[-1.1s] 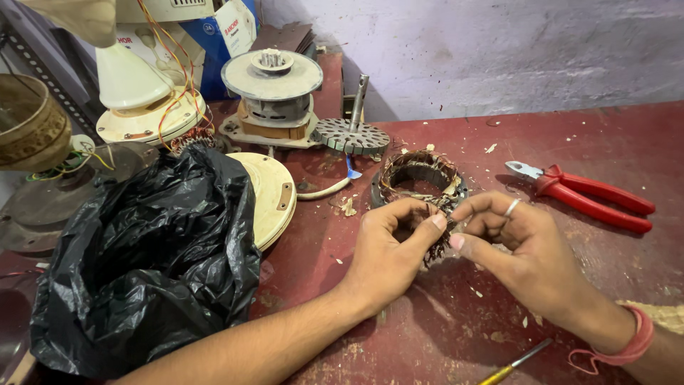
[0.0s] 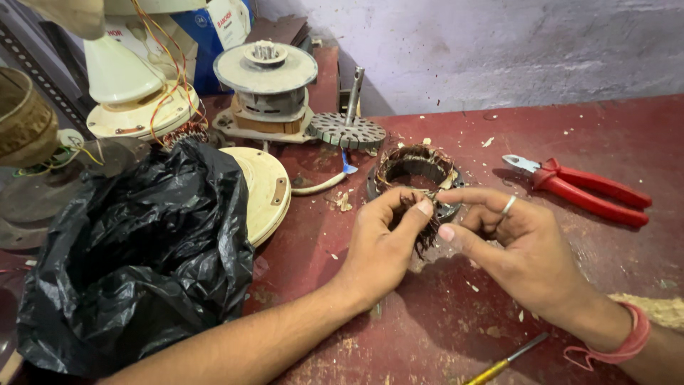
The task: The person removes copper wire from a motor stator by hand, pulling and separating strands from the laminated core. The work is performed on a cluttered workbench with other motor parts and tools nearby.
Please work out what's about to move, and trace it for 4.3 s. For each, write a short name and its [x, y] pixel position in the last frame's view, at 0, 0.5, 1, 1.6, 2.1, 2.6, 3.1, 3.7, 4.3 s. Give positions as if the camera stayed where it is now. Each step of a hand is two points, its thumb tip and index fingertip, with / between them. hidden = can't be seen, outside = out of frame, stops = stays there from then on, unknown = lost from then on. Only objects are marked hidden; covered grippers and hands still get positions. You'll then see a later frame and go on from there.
bundle of copper wire strands: [425, 225] [423, 230] [426, 236] [426, 234] [426, 235] [425, 236] [426, 238] [432, 246] [435, 249]
left hand: [427, 205]/[431, 216] [423, 205]/[433, 217] [427, 212]/[436, 222] [425, 210]/[433, 220] [427, 211]/[436, 222] [424, 212]/[434, 220] [430, 215]/[435, 220] [433, 223]/[440, 237] [442, 231]/[434, 247]
right hand: [449, 235]/[439, 200] [448, 237]/[438, 208] [453, 244]/[445, 210] [451, 254]/[444, 214] [452, 255]/[445, 212] [447, 259]/[442, 219] [452, 256]/[444, 214] [464, 239]/[443, 224] [456, 245]/[459, 232]

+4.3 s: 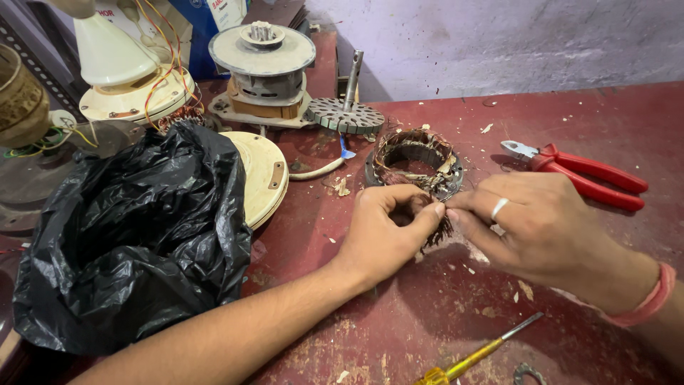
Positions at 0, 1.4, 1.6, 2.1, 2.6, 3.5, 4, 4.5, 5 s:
bundle of copper wire strands: [435, 225] [437, 225] [437, 226] [439, 230] [439, 231] [445, 229] [436, 224] [453, 235] [435, 221]
left hand: [442, 207]/[434, 223] [438, 198]/[436, 224] [438, 201]/[435, 223] [439, 210]/[430, 229] [444, 213]/[433, 232] [455, 230]/[440, 235] [437, 206]/[425, 217] [454, 225]/[443, 227] [435, 201]/[427, 224]
right hand: [456, 221]/[459, 208] [464, 220]/[458, 202] [459, 223]/[459, 206] [462, 224]/[456, 204] [459, 224]/[457, 200] [471, 228]/[467, 237] [462, 221]/[456, 199] [471, 226]/[470, 225] [477, 211]/[461, 195]

